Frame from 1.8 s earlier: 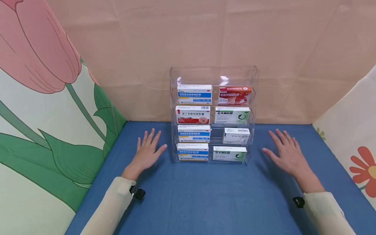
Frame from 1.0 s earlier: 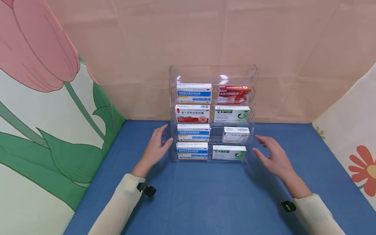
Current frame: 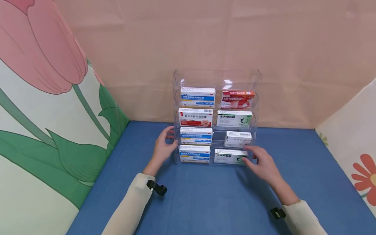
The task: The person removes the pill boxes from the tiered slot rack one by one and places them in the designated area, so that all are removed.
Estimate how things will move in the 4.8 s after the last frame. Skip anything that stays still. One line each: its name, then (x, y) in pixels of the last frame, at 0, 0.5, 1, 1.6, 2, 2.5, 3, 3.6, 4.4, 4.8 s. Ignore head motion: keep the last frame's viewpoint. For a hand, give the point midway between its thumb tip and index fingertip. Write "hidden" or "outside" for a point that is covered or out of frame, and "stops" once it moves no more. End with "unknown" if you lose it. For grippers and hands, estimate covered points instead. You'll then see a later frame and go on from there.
white and green pill box: (231, 157) (231, 157) (231, 152) (229, 150) (225, 152) (217, 162) (210, 170) (202, 178) (196, 178) (196, 176)
right hand: (241, 154) (239, 155) (240, 151) (240, 150) (235, 152) (227, 160) (219, 166) (211, 169) (206, 170) (207, 170)

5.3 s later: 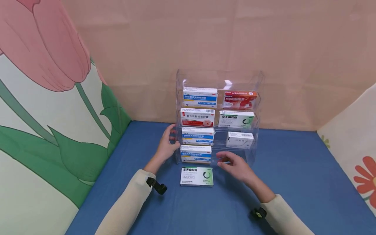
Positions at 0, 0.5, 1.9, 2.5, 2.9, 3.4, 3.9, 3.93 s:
white and blue pill box: (196, 154) (196, 154) (194, 155) (200, 153) (205, 152) (211, 152) (219, 157) (220, 157)
right hand: (215, 160) (210, 153) (203, 153) (210, 151) (215, 149) (222, 149) (230, 152) (230, 152)

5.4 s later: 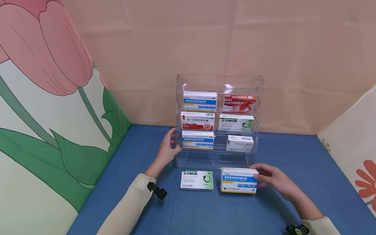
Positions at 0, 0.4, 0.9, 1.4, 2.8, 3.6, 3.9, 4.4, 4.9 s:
right hand: (249, 171) (248, 174) (247, 174) (247, 174) (249, 141) (242, 140) (242, 140) (240, 141) (242, 138)

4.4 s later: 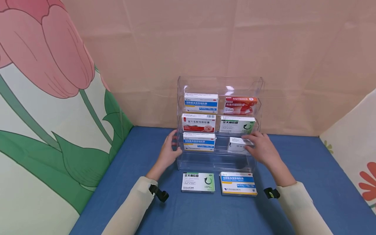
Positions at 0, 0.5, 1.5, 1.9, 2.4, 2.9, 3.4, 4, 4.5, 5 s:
small white pill box: (241, 145) (241, 143) (240, 143) (236, 150) (231, 162) (220, 175) (211, 189) (203, 203) (199, 209) (199, 206)
right hand: (241, 143) (243, 140) (243, 141) (239, 148) (233, 157) (222, 169) (212, 182) (203, 195) (200, 200) (206, 190)

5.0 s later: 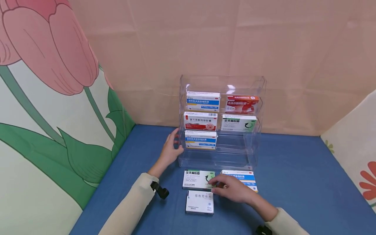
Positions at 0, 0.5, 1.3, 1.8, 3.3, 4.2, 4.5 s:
white and blue pill box: (200, 140) (200, 140) (200, 140) (200, 140) (201, 139) (213, 139) (216, 143)
right hand: (207, 187) (212, 168) (216, 142) (214, 136) (208, 136) (222, 135) (226, 139)

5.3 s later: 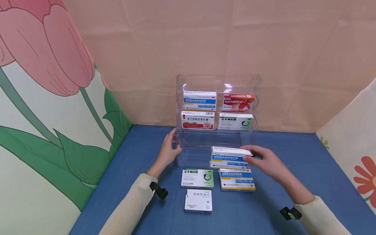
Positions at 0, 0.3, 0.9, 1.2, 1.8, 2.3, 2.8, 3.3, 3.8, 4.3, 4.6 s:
white and blue pill box: (231, 158) (235, 167) (240, 190) (240, 201) (242, 207) (240, 204) stops
right hand: (239, 153) (244, 161) (248, 181) (248, 191) (250, 196) (254, 179) (256, 141) (252, 117) (248, 115) (239, 117) (239, 119)

